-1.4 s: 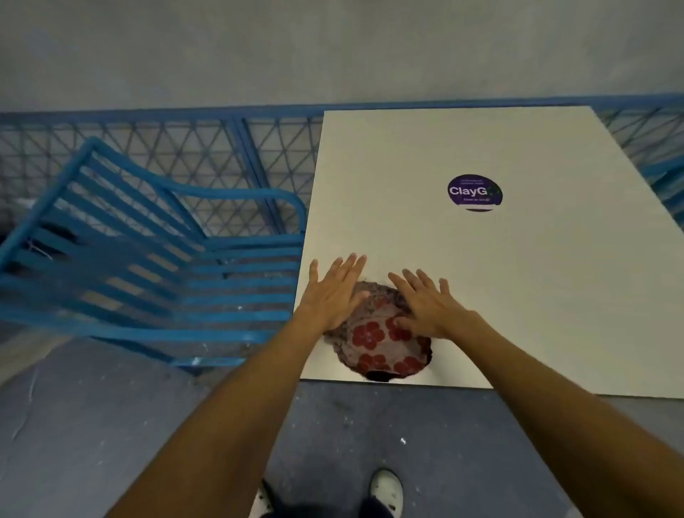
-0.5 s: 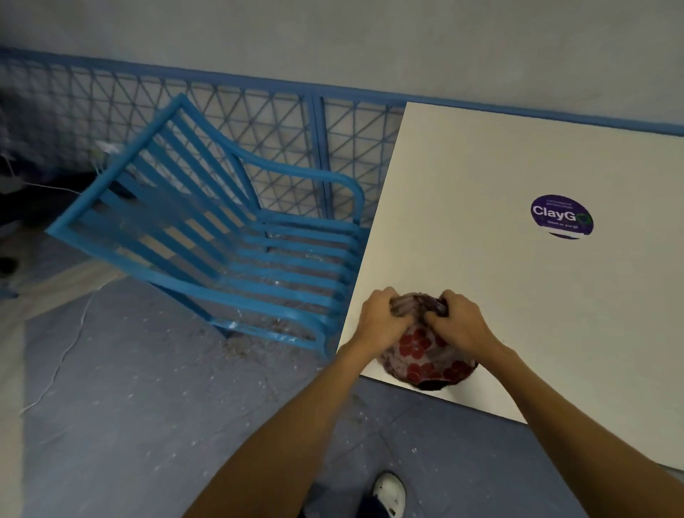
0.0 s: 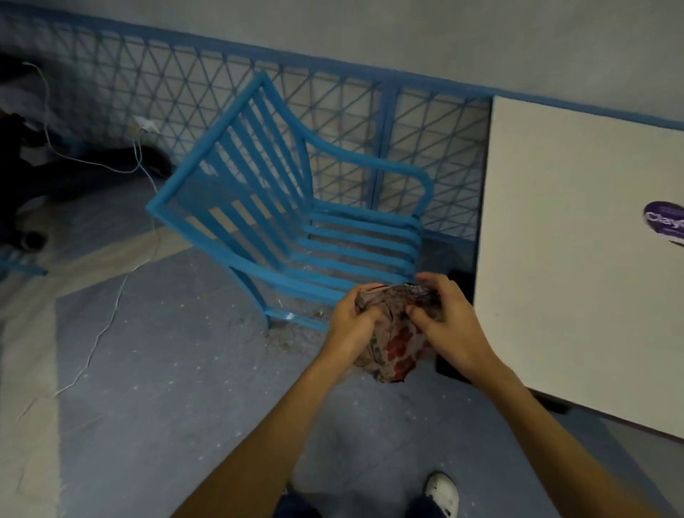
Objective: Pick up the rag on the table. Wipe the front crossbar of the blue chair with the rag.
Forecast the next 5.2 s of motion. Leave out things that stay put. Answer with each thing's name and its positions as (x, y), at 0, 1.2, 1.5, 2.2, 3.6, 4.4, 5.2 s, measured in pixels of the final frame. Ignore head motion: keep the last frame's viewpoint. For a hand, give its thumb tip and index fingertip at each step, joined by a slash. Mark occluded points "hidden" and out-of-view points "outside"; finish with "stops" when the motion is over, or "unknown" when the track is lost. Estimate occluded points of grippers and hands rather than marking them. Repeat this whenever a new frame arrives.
red floral rag: (395, 331) (331, 360) (337, 349) (361, 335) (339, 348) (312, 342) (317, 347)
left hand: (383, 315)/(389, 290) (331, 344)/(337, 337) (339, 331)/(343, 327) (326, 333)/(326, 313) (308, 330)/(310, 314) (307, 324)/(311, 312) (307, 325)/(308, 313)
right hand: (409, 310)/(413, 278) (328, 350)/(329, 340) (338, 341)/(341, 333) (366, 339)/(371, 334) (343, 323)/(349, 326) (315, 320)/(322, 320) (316, 322)/(322, 321)

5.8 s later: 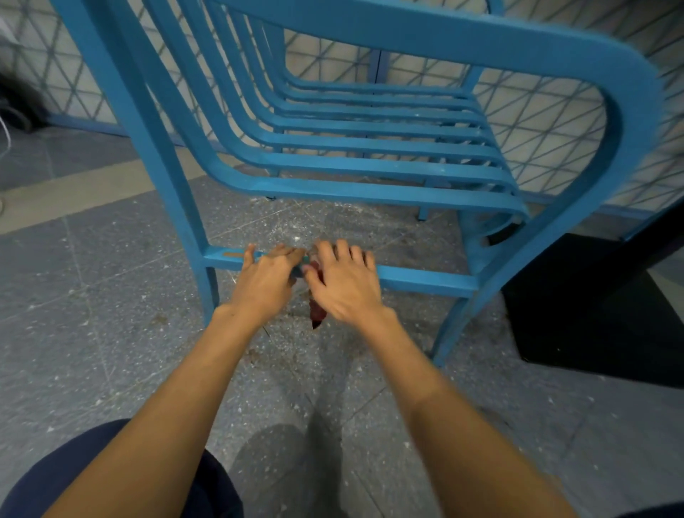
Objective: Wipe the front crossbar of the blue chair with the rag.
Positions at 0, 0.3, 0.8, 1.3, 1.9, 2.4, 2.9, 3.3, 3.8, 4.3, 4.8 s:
red floral rag: (318, 302) (424, 295) (359, 283) (353, 268) (349, 268) (329, 267) (269, 273) (271, 270) (341, 270) (238, 249) (231, 255)
left hand: (290, 270)/(305, 243) (290, 275)/(301, 242) (359, 258)/(342, 252) (359, 264)/(343, 261) (356, 271)/(350, 256) (335, 257)/(322, 256) (292, 238)/(269, 252) (279, 257)/(273, 243) (343, 293)/(337, 255) (222, 287)/(232, 237) (225, 274)/(248, 231)
right hand: (305, 266)/(318, 249) (411, 295)/(423, 255) (371, 247)/(375, 216) (416, 261)/(418, 271) (414, 263)/(417, 272) (355, 257)/(361, 268) (344, 263)/(356, 265) (355, 285)/(359, 271) stops

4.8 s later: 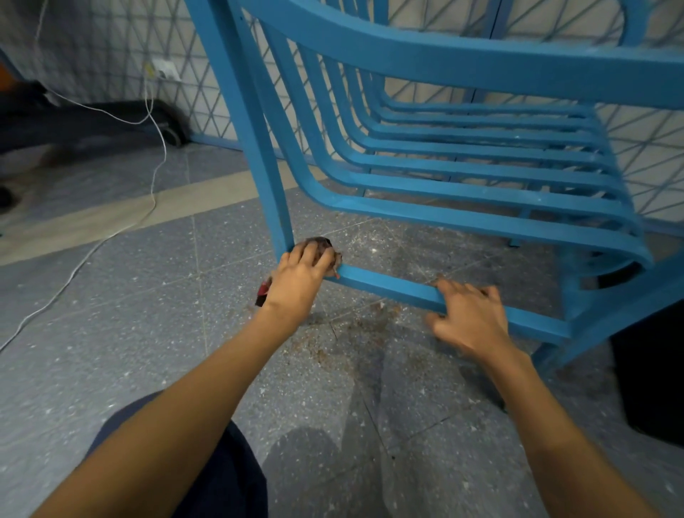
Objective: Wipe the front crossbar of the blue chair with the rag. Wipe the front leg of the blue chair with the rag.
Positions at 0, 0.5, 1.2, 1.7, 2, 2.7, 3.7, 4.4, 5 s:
red floral rag: (313, 262) (306, 281) (376, 292) (323, 265) (393, 290) (409, 289) (309, 276) (356, 284) (345, 291)
left hand: (306, 278)/(329, 241) (325, 304)/(334, 250) (357, 289)/(372, 258) (339, 276)/(340, 256) (390, 297)/(399, 266) (419, 311)/(426, 273) (271, 208)/(282, 214) (266, 203)/(253, 210) (339, 247)/(335, 239)
right hand: (428, 307)/(431, 286) (422, 307)/(431, 289) (420, 307)/(429, 281) (421, 304)/(431, 291) (427, 308)/(430, 286) (454, 286)/(443, 256) (316, 291)/(305, 286) (365, 307)/(364, 266) (342, 295)/(351, 257)

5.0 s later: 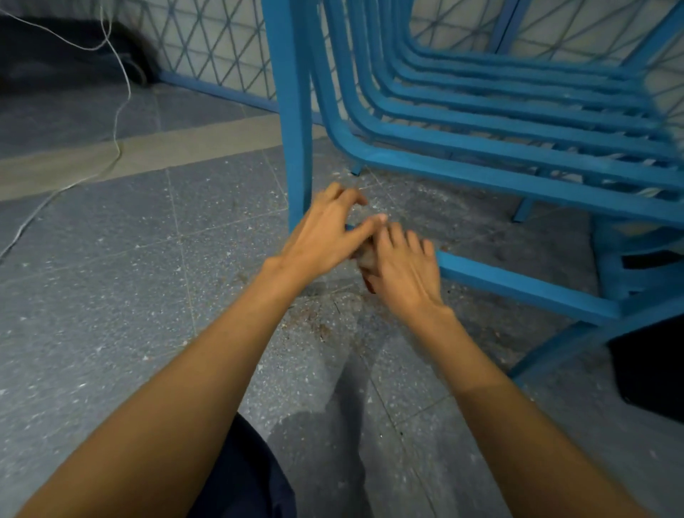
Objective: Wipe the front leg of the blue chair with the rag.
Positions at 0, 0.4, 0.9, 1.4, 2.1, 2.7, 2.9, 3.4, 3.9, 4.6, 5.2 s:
red floral rag: (370, 263) (479, 284) (506, 294) (476, 293) (559, 328) (591, 354) (647, 347) (545, 325) (625, 398) (568, 319) (578, 322)
left hand: (373, 212)/(364, 202) (379, 253)/(387, 226) (381, 255)/(385, 228) (448, 271)/(450, 251) (510, 287)/(515, 262) (539, 285)/(540, 263) (540, 285)/(542, 262) (531, 285)/(540, 259) (568, 283)/(538, 272) (576, 284)/(539, 275) (578, 281)/(543, 272)
right hand: (366, 267)/(379, 224) (467, 288)/(496, 268) (502, 318)/(518, 274) (467, 282)/(483, 248) (569, 358)/(565, 306) (581, 360)/(615, 323) (650, 330)/outside (593, 315)/(625, 321) (607, 342)/(597, 325) (557, 317)/(616, 310) (590, 306)/(636, 288)

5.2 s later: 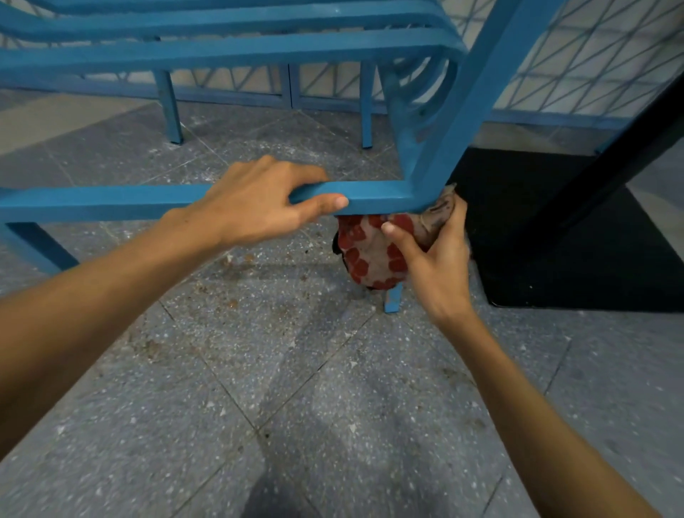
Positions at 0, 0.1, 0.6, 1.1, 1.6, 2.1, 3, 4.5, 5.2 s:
red floral rag: (385, 244) (389, 242) (375, 286) (405, 303) (384, 250) (395, 303) (389, 294) (410, 303) (390, 286)
left hand: (344, 192)/(329, 196) (346, 193)/(330, 195) (346, 196)/(327, 196) (372, 264)/(362, 290) (395, 250)/(392, 209) (399, 291)/(396, 256) (398, 285)/(402, 243) (416, 289)/(413, 262) (391, 252)/(410, 250)
right hand: (386, 221)/(432, 185) (385, 225)/(431, 195) (375, 265)/(405, 247) (396, 291)/(412, 268) (420, 235)/(419, 191) (411, 215)/(406, 201) (444, 235)/(406, 204) (437, 260)/(412, 192) (426, 273)/(415, 229)

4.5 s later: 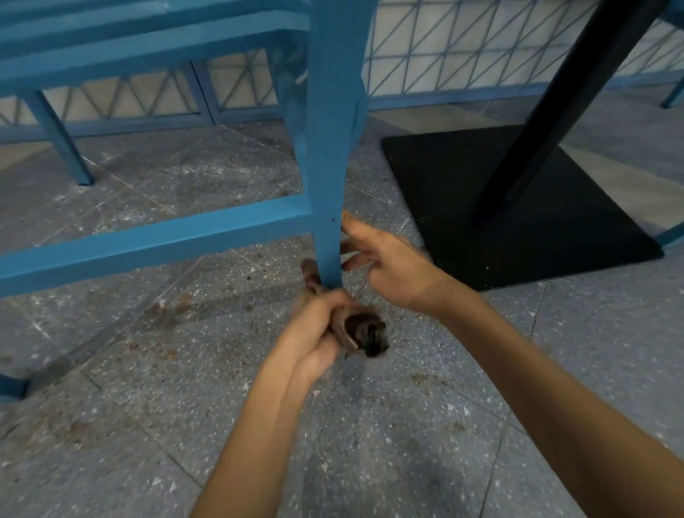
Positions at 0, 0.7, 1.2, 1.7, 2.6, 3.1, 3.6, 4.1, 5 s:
red floral rag: (354, 320) (320, 311) (406, 322) (340, 304) (348, 302) (335, 297) (327, 255) (339, 306) (270, 313)
left hand: (357, 304)/(351, 274) (311, 275)/(338, 265) (311, 288)/(320, 288) (311, 269)/(321, 248) (317, 274)/(335, 279) (312, 289)/(336, 260) (265, 293)/(282, 255) (291, 329)/(303, 314) (261, 292)/(263, 290)
right hand: (371, 270)/(325, 202) (360, 287)/(339, 240) (411, 306)/(381, 303) (323, 328)/(339, 291) (326, 328)/(343, 289) (321, 307)/(326, 271) (323, 256)/(331, 206) (325, 325)/(337, 292) (305, 369)/(278, 362)

